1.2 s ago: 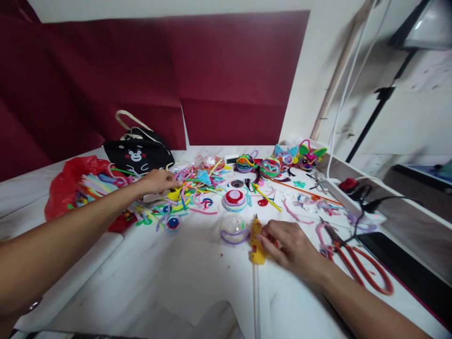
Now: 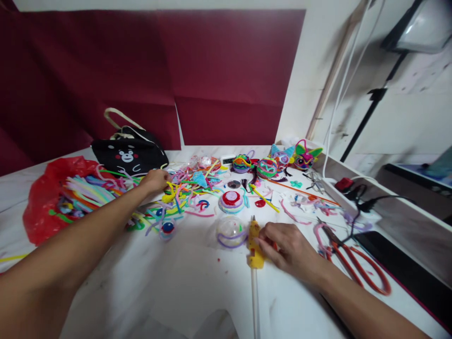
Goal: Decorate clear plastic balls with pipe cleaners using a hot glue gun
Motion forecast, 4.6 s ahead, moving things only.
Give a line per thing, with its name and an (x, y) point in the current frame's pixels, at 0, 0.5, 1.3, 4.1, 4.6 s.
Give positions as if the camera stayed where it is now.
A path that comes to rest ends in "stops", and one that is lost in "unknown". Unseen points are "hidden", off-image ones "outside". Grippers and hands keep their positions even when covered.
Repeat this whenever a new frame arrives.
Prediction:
tangle of colorful pipe cleaner scraps: (181, 188) (183, 186) (186, 182) hidden (188, 182)

